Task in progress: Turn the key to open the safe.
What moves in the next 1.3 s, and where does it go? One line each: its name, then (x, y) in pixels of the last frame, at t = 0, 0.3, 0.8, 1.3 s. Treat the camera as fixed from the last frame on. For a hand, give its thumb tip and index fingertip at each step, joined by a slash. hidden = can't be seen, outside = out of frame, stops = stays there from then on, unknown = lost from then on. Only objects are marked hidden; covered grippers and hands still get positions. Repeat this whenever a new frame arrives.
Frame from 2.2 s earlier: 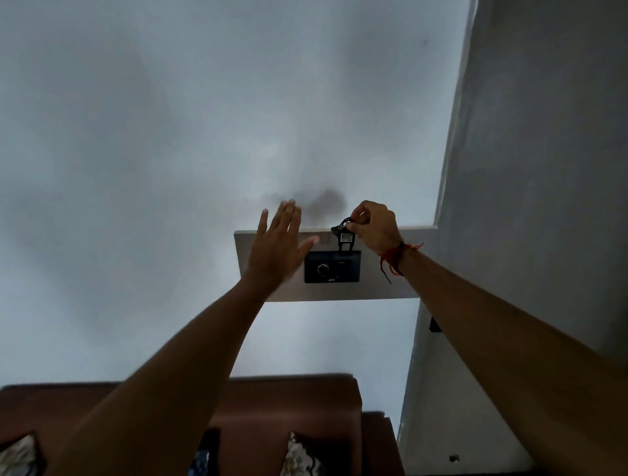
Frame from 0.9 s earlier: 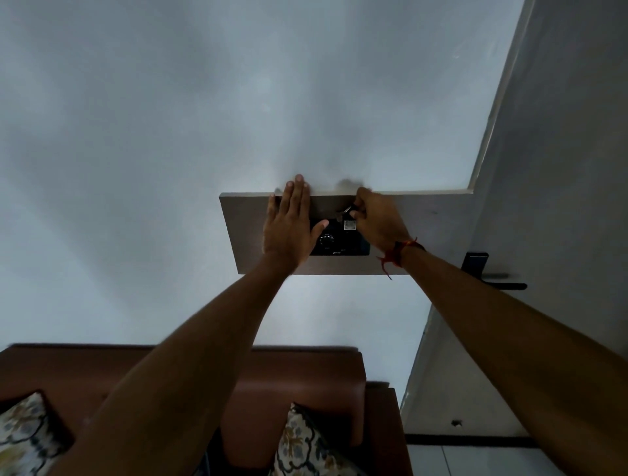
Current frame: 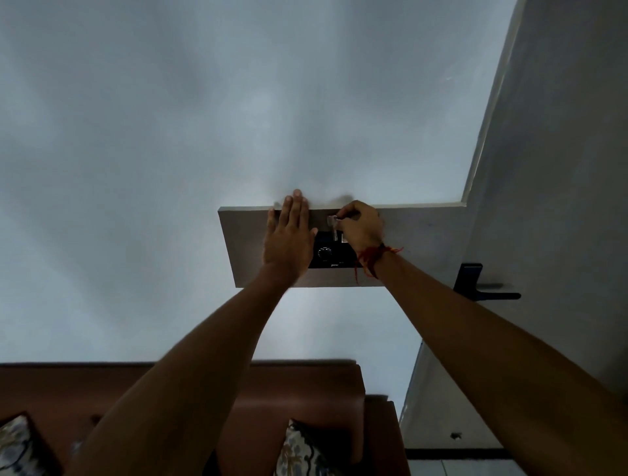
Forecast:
right hand: (339, 225)/(338, 218) (342, 236)/(338, 226) (352, 224)/(344, 216) (362, 229)/(351, 228)

